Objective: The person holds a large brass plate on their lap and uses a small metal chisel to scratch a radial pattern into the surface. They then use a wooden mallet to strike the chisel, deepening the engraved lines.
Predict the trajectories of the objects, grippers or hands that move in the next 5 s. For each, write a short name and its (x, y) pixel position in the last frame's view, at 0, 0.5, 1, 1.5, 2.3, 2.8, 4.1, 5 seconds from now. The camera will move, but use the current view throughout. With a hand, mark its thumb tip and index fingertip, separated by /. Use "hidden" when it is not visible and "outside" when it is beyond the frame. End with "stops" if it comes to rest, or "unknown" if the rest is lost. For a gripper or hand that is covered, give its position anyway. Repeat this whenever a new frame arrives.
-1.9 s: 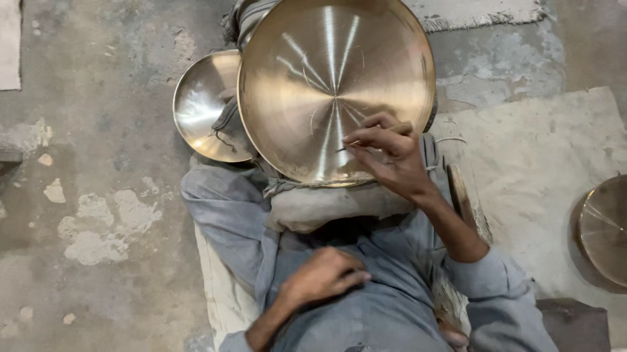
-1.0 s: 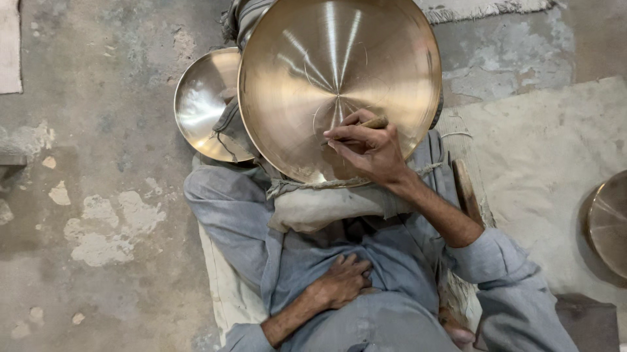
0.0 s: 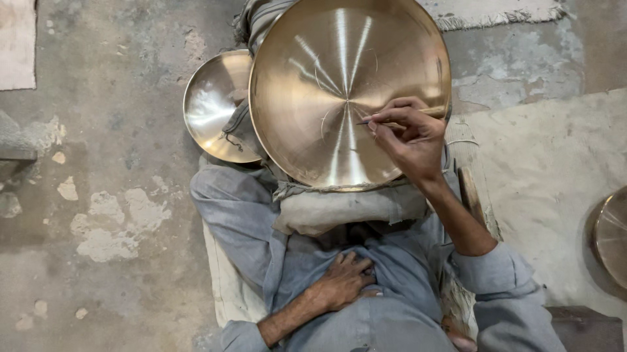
small wooden-handled chisel: (402, 115) (381, 132) (372, 128) (366, 129) (366, 130) (364, 126) (388, 150) (390, 156)
left hand: (375, 295)/(371, 286) (377, 296)/(371, 286) (379, 301)/(371, 294) (256, 161)/(240, 143) (274, 148)/(261, 128) stops
right hand: (374, 126)/(374, 120) (354, 145)/(353, 138) (348, 141)/(345, 132) (343, 143)/(340, 136) (344, 149)/(344, 143) (348, 152)/(346, 148) (361, 159)/(361, 151) (364, 170)/(363, 164)

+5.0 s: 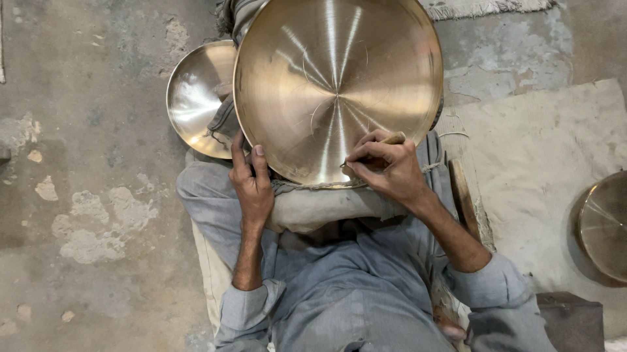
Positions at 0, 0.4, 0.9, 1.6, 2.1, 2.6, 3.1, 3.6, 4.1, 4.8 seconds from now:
small wooden-handled chisel: (375, 150) (378, 153) (425, 143) (424, 141) (422, 142) (420, 143) (417, 150) (413, 153) (413, 154) (408, 158)
left hand: (257, 148)/(244, 129) (259, 149)/(245, 128) (249, 135)/(233, 116) (275, 163)/(263, 162) stops
right hand: (350, 165)/(349, 159) (353, 170)/(351, 165) (388, 145)/(390, 138) (393, 140)/(394, 132) (391, 136)/(392, 129) (390, 137)/(391, 131) (387, 148)/(387, 143) (382, 154)/(384, 147) (382, 156)/(381, 151) (383, 172)/(379, 166)

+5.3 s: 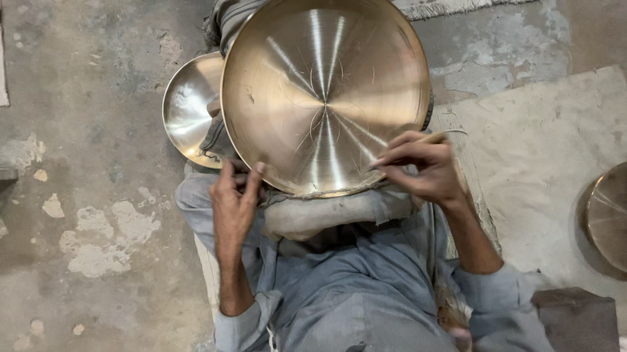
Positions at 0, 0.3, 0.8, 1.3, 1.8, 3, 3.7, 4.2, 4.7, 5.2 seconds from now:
small wooden-handled chisel: (410, 152) (447, 143) (456, 28) (382, 137) (350, 130) (345, 128) (342, 126) (371, 147) stops
left hand: (260, 163)/(253, 168) (232, 127)/(229, 127) (266, 167)/(261, 178) (241, 130)/(222, 109) (245, 137)/(228, 118) stops
right hand: (384, 162)/(386, 159) (419, 144)/(418, 147) (415, 40)/(416, 44) (364, 145)/(357, 130) (332, 156)/(327, 149) (333, 159)/(330, 154) (340, 159)/(334, 155) (345, 161)/(343, 151) (343, 163)/(340, 154) (347, 168)/(344, 162)

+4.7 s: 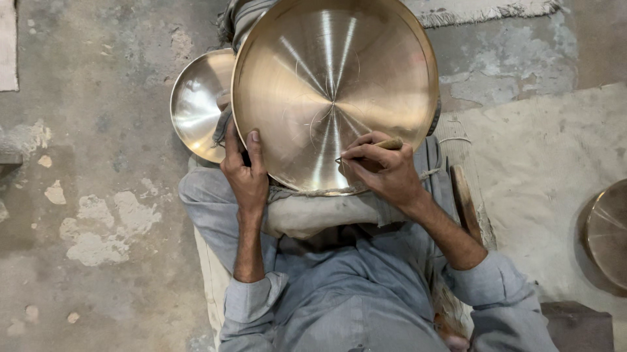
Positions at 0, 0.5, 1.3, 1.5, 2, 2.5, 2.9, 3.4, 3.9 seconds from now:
small wooden-handled chisel: (371, 152) (374, 154) (405, 149) (420, 128) (417, 140) (417, 139) (416, 143) (412, 147) (407, 150)
left hand: (253, 135)/(238, 116) (253, 134)/(238, 115) (251, 131)/(231, 111) (259, 141)/(241, 133) (268, 156)/(251, 153) stops
right hand: (346, 164)/(344, 155) (350, 170)/(347, 163) (368, 155)/(369, 152) (389, 123)/(391, 120) (386, 136)/(388, 129) (387, 134)/(388, 128) (385, 137)/(385, 132) (383, 146)/(383, 140) (378, 151)/(378, 145)

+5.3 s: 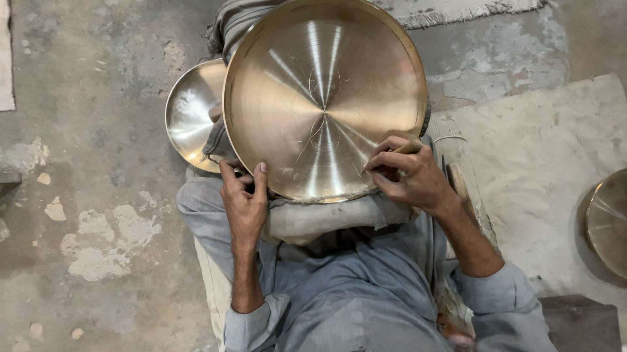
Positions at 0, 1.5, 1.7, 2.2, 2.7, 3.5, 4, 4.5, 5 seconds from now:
small wooden-handled chisel: (393, 157) (482, 78) (406, 118) (345, 130) (343, 134) (339, 131) (337, 132) (339, 132) (368, 156)
left hand: (262, 164)/(248, 162) (253, 154)/(235, 145) (254, 155)/(238, 146) (262, 156)/(240, 144) (262, 156)/(240, 145) stops
right hand: (371, 174)/(367, 168) (449, 80)/(456, 45) (383, 134)/(377, 107) (328, 158)/(323, 153) (324, 159)/(321, 152) (327, 161)/(323, 155) (332, 165)/(328, 159) (337, 164)/(333, 162) (344, 170)/(342, 161)

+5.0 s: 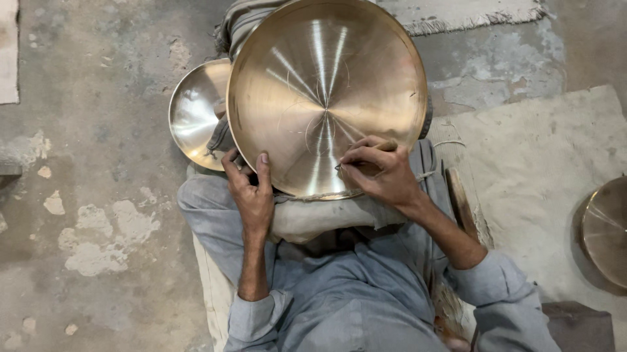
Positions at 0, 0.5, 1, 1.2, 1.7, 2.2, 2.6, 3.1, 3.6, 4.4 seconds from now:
small wooden-handled chisel: (368, 155) (368, 153) (369, 158) (370, 160) (374, 163) (407, 147) (408, 143) (406, 143) (405, 146) (404, 148)
left hand: (263, 157)/(244, 148) (263, 156)/(244, 146) (263, 156)/(243, 146) (262, 157)/(243, 147) (262, 157)/(244, 148) (250, 147)/(238, 143) (264, 163)/(248, 163) stops
right hand: (344, 169)/(343, 161) (343, 166)/(343, 158) (346, 174)/(344, 167) (347, 177)/(347, 171) (352, 181)/(351, 176) (379, 142)/(378, 137) (380, 140)/(380, 135) (378, 139)/(378, 133) (376, 143)/(376, 137) (374, 145)/(374, 142)

